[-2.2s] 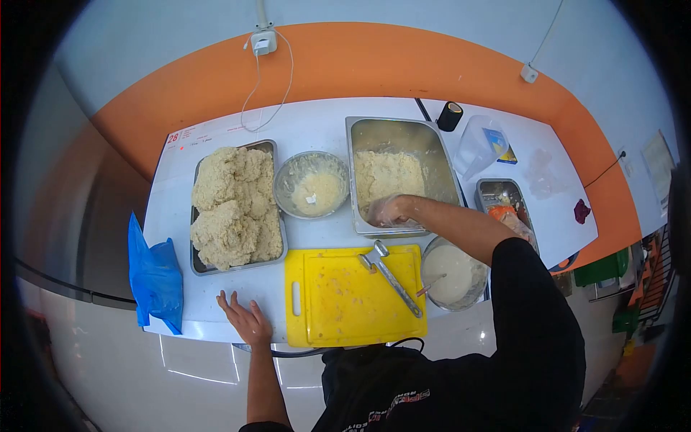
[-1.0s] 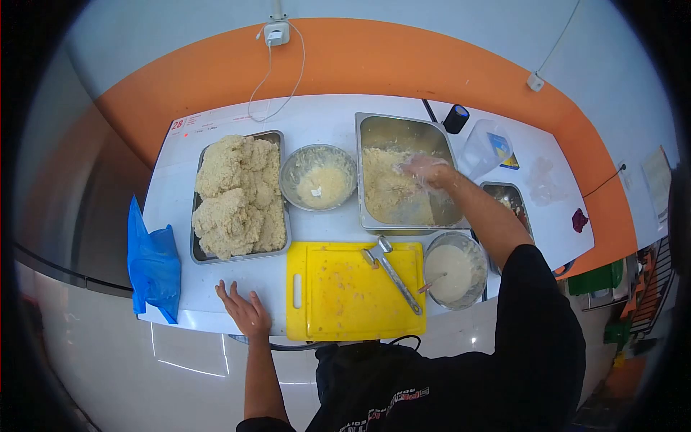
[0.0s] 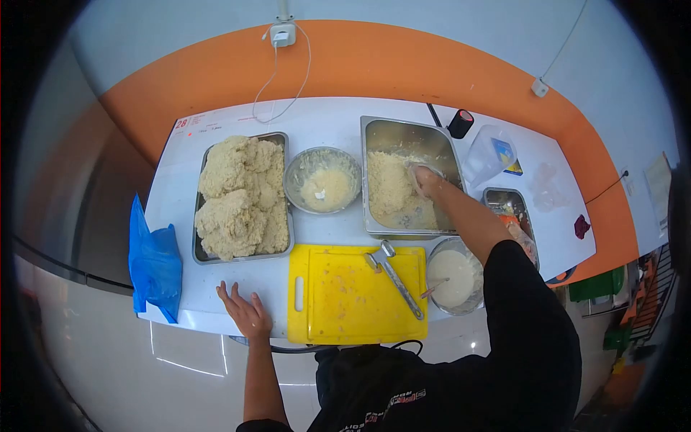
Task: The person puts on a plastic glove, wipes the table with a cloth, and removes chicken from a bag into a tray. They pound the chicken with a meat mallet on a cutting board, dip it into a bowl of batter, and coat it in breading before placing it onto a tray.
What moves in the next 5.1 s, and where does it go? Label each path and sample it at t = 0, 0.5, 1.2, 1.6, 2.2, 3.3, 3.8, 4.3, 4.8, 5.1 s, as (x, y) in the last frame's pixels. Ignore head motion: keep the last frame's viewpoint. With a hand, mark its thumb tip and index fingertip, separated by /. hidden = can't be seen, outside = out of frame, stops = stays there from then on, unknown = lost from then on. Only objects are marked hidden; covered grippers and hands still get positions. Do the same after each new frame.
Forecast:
shallow steel tray of breaded chicken: (243, 198) (243, 198) (243, 198) (243, 199) (215, 217) (206, 210) (206, 210) (206, 210) (223, 216) (223, 217)
breaded chicken piece: (416, 176) (405, 160) (417, 160) (447, 155) (454, 180) (432, 196) (431, 190) (420, 167) (411, 164) (410, 168)
right hand: (405, 161)/(402, 168) (410, 167)/(411, 157) (423, 157)/(419, 136) (452, 141)/(457, 136) (463, 183)/(459, 169) (444, 185)/(448, 179) (439, 176)/(446, 169) (428, 153)/(440, 145) (415, 150)/(425, 139) (414, 156)/(423, 145)

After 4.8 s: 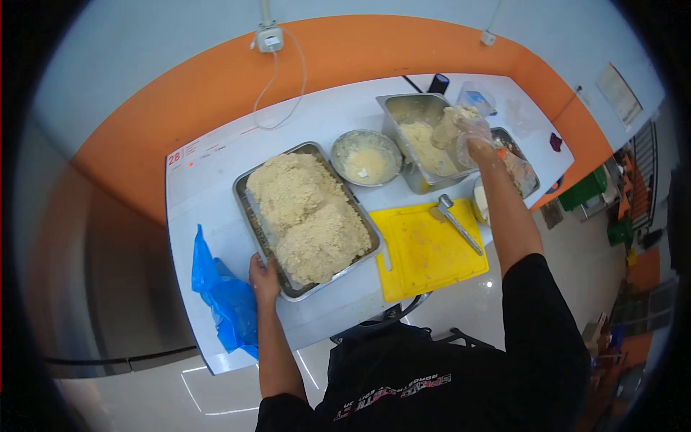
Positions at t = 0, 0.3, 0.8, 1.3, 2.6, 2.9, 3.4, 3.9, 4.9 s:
shallow steel tray of breaded chicken: (307, 218) (308, 219) (306, 219) (307, 221) (287, 227) (283, 226) (288, 224) stops
breaded chicken piece: (453, 125) (457, 128) (445, 124) (427, 120) (260, 234) (258, 239) (255, 231) hidden hidden
left hand: (270, 257)/(261, 252) (271, 258)/(258, 251) (258, 257)/(249, 250) (256, 258)/(246, 249) (261, 269)/(256, 268) stops
right hand: (456, 114)/(457, 104) (460, 119)/(460, 109) (450, 121)/(446, 106) (438, 109)/(436, 105) (258, 227)/(258, 218) (261, 230)/(266, 217) (264, 226)/(274, 208) (249, 211)/(256, 197) (259, 203)/(262, 188)

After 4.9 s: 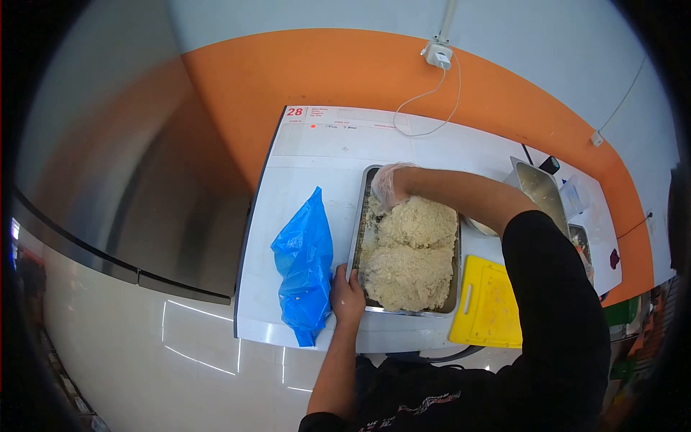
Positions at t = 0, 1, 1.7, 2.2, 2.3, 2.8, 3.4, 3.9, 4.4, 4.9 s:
left hand: (354, 270)/(346, 264) (354, 269)/(347, 264) (354, 269)/(348, 265) (351, 269)/(348, 265) (352, 270)/(347, 266) (386, 280)/(373, 260) (372, 265)/(378, 246) (366, 258)/(374, 241) (409, 306)/(379, 275) (404, 309)/(387, 271)
right hand: (385, 206)/(391, 192) (375, 203)/(391, 193) (386, 238)/(391, 229) (373, 285)/(379, 271) (382, 288)/(390, 273) (405, 291)/(410, 276) (434, 253)/(428, 234) (489, 220)/(486, 198) (477, 287)/(483, 267) (467, 298)/(481, 270)

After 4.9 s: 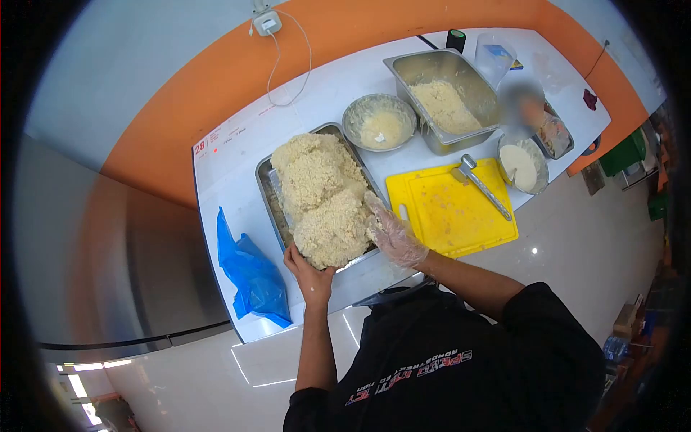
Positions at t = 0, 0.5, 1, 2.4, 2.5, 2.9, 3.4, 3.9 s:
breaded chicken piece: hidden hidden hidden (459, 78) (456, 77) (365, 66) (251, 189) (274, 188)
left hand: (332, 263)/(292, 241) (314, 258)/(282, 244) (299, 262)/(290, 254) (303, 261)/(292, 256) (300, 262)/(288, 257) (285, 257)/(275, 252) (262, 240)/(251, 234) (277, 207)/(268, 196)
right hand: (376, 229)/(375, 196) (384, 208)/(383, 182) (447, 106)/(443, 89) (466, 80)/(457, 67) (465, 76)/(457, 65) (372, 55)/(360, 49) (249, 178)/(237, 179) (272, 167)/(269, 167)

